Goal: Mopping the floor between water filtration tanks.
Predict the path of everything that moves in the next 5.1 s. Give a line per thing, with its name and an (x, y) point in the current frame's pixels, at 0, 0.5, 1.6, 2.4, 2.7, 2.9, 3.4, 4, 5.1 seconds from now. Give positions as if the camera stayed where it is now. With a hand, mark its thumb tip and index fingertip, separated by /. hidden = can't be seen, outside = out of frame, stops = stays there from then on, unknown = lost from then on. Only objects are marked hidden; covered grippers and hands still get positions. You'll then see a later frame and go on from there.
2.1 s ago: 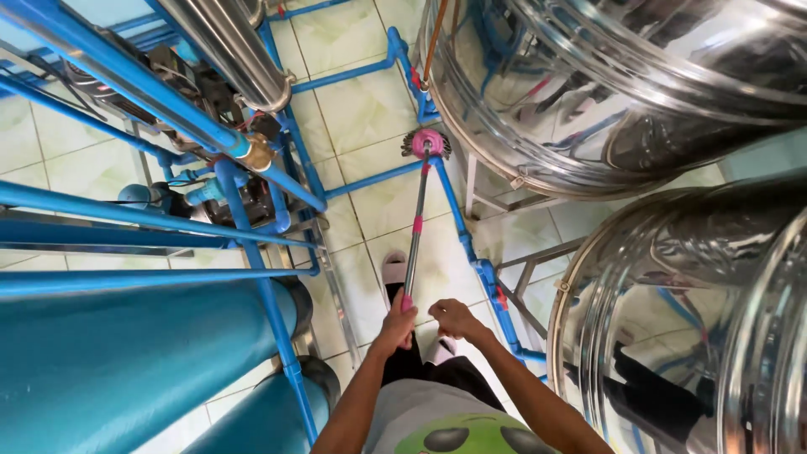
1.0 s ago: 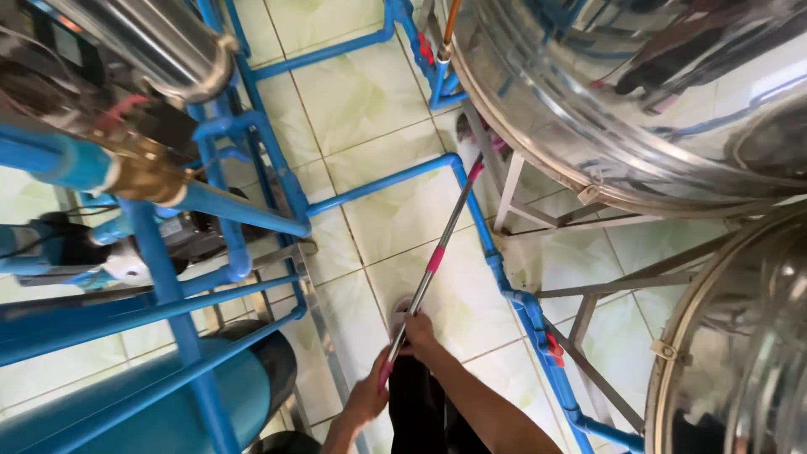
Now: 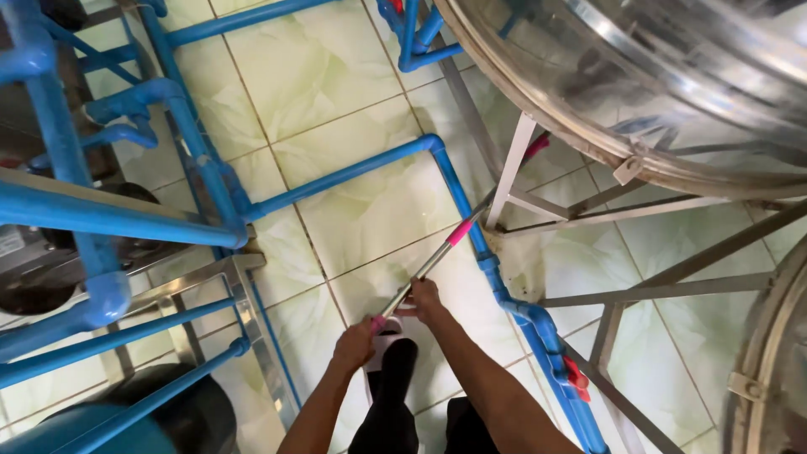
pink spin mop with metal handle: (459, 233) (422, 253) (472, 193) (459, 140) (441, 213) (408, 272) (368, 185) outside outside
left hand: (367, 338)/(369, 324) (328, 348)/(324, 314) (421, 320)/(418, 293) (442, 275)/(439, 248) (424, 392)/(416, 360) outside (419, 412)/(393, 357) unknown
right hand: (411, 281)/(406, 287) (367, 285)/(359, 286) (424, 263)/(432, 259) (444, 235)/(449, 215) (426, 332)/(432, 302) (415, 412)/(420, 369) (394, 319)/(391, 317) outside unknown

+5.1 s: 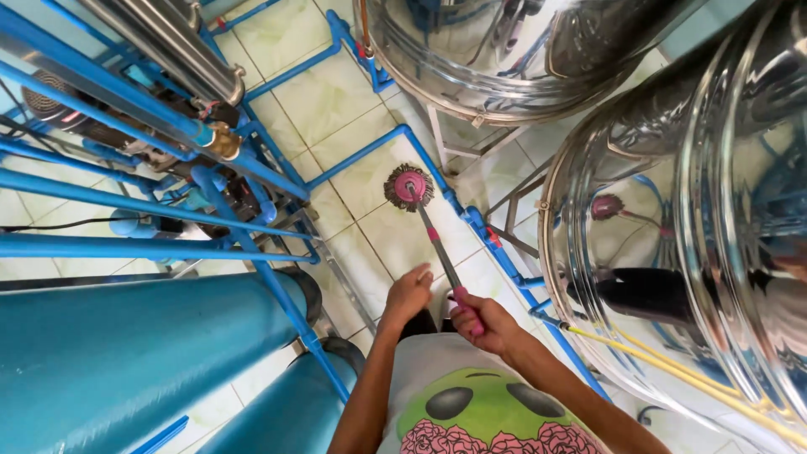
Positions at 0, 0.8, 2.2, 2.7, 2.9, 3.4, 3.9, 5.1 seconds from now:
pink spin mop with metal handle: (432, 235) (462, 261) (488, 173) (500, 154) (520, 137) (471, 139) (519, 113) (511, 137)
left hand: (434, 274)/(436, 274) (463, 275)/(460, 278) (485, 210)/(478, 220) (489, 194)/(495, 195) (506, 176)/(509, 171) (454, 179)/(453, 185) (493, 152)/(494, 155) (502, 172)/(503, 179)
right hand: (458, 291)/(455, 297) (451, 290)/(454, 296) (472, 219)/(474, 226) (490, 202)/(488, 202) (511, 177)/(510, 180) (459, 194)/(455, 196) (495, 168)/(493, 168) (502, 198)/(497, 193)

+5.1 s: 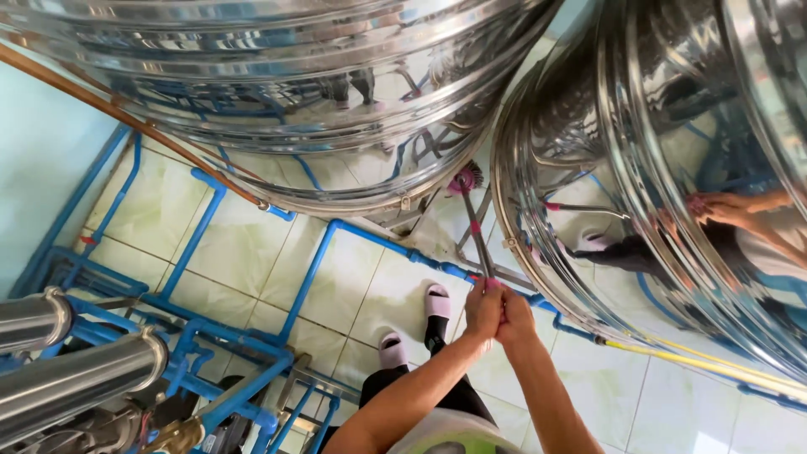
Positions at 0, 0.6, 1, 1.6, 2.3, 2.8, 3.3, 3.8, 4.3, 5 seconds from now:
pink spin mop with metal handle: (475, 228) (475, 252) (469, 215) (468, 233) (487, 271) (500, 308) (501, 376) (430, 377) (403, 342) (501, 376)
left hand: (498, 282)/(501, 284) (501, 319)/(494, 311) (483, 277)/(481, 268) (490, 282)/(487, 274) (542, 324)/(527, 315) (535, 311)/(536, 318) (539, 349)/(541, 362) (487, 379)/(486, 378) (447, 353)/(443, 349) (558, 392)/(526, 383)
right hand: (502, 283)/(495, 282) (507, 321)/(497, 316) (490, 276)/(485, 275) (490, 280)/(485, 280) (542, 319)/(535, 317) (566, 376)/(568, 372) outside (516, 442)/(506, 434) (463, 378)/(463, 379) (590, 426)/(584, 425)

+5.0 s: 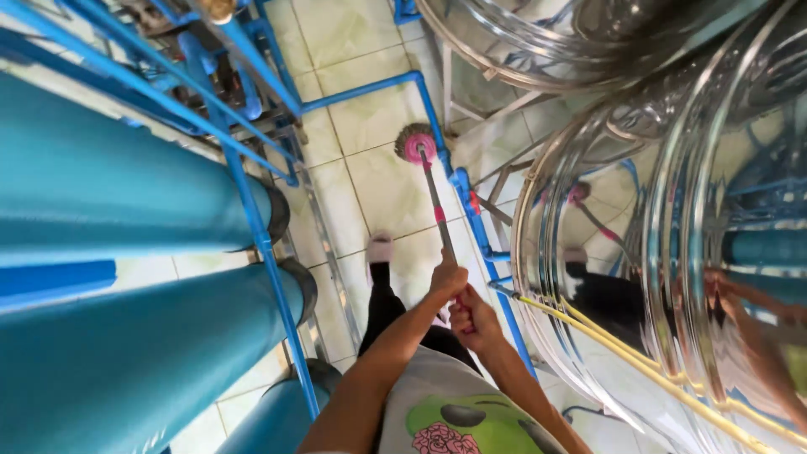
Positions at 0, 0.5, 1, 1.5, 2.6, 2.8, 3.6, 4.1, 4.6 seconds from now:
pink spin mop with metal handle: (439, 214) (410, 194) (390, 202) (408, 326) (370, 250) (395, 302) (431, 396) outside outside
left hand: (460, 271)/(444, 252) (434, 242)/(424, 233) (420, 249)/(399, 238) (456, 339)/(448, 339) (415, 276)/(391, 259) (445, 329)/(418, 308) (467, 412)/(474, 413) outside outside
right hand: (463, 291)/(460, 285) (432, 260)/(432, 258) (420, 274)/(417, 256) (473, 386)/(466, 373) (421, 307)/(414, 295) (456, 363)/(449, 346) (487, 432)/(476, 429) outside outside

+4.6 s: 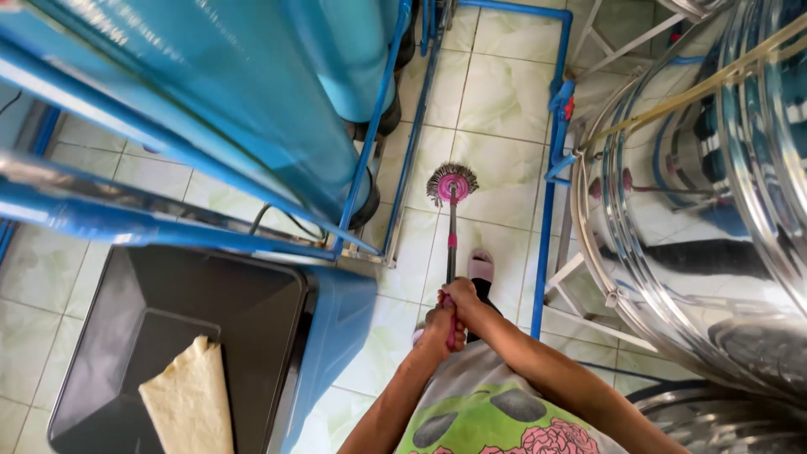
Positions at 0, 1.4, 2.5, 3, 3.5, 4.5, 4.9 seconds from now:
pink spin mop with metal handle: (451, 241) (494, 201) (531, 48) (526, 82) (539, 193) (564, 230) (549, 305)
left hand: (452, 301)/(455, 317) (501, 238)/(500, 241) (522, 92)/(522, 98) (511, 130)/(510, 139) (531, 263)/(524, 249) (547, 297)/(542, 294) (548, 388)/(532, 354)
right hand: (444, 288)/(445, 285) (491, 230)/(487, 244) (538, 132)/(533, 131) (523, 159)/(521, 155) (542, 253)/(531, 251) (548, 302)/(554, 295) (541, 391)/(545, 397)

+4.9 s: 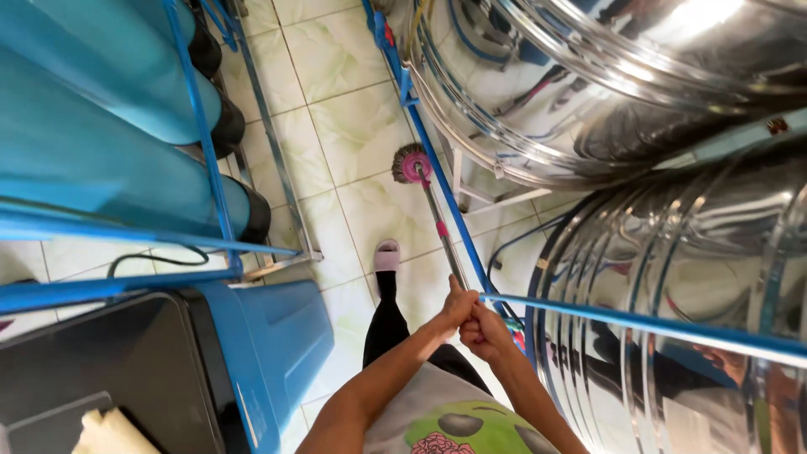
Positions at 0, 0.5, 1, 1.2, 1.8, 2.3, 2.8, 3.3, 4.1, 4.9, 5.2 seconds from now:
pink spin mop with metal handle: (441, 230) (432, 247) (377, 130) (366, 135) (372, 214) (343, 171) (295, 126) (316, 146) (355, 257) (353, 288) (328, 257)
left hand: (477, 296)/(454, 277) (472, 306)/(461, 295) (407, 181)/(393, 171) (399, 182)/(385, 172) (414, 245)/(414, 253) (387, 209)/(383, 213) (341, 167)/(330, 163) (372, 187)/(360, 180) (421, 291)/(413, 290) (413, 330)/(416, 332) (380, 299)/(382, 304)
right hand: (469, 303)/(474, 305) (467, 322)/(465, 319) (399, 185)/(401, 192) (392, 183)/(393, 190) (407, 255)/(410, 257) (383, 222)/(385, 220) (338, 175)/(342, 180) (371, 193)/(373, 195) (420, 309)/(408, 294) (417, 350)/(407, 336) (383, 322)/(374, 305)

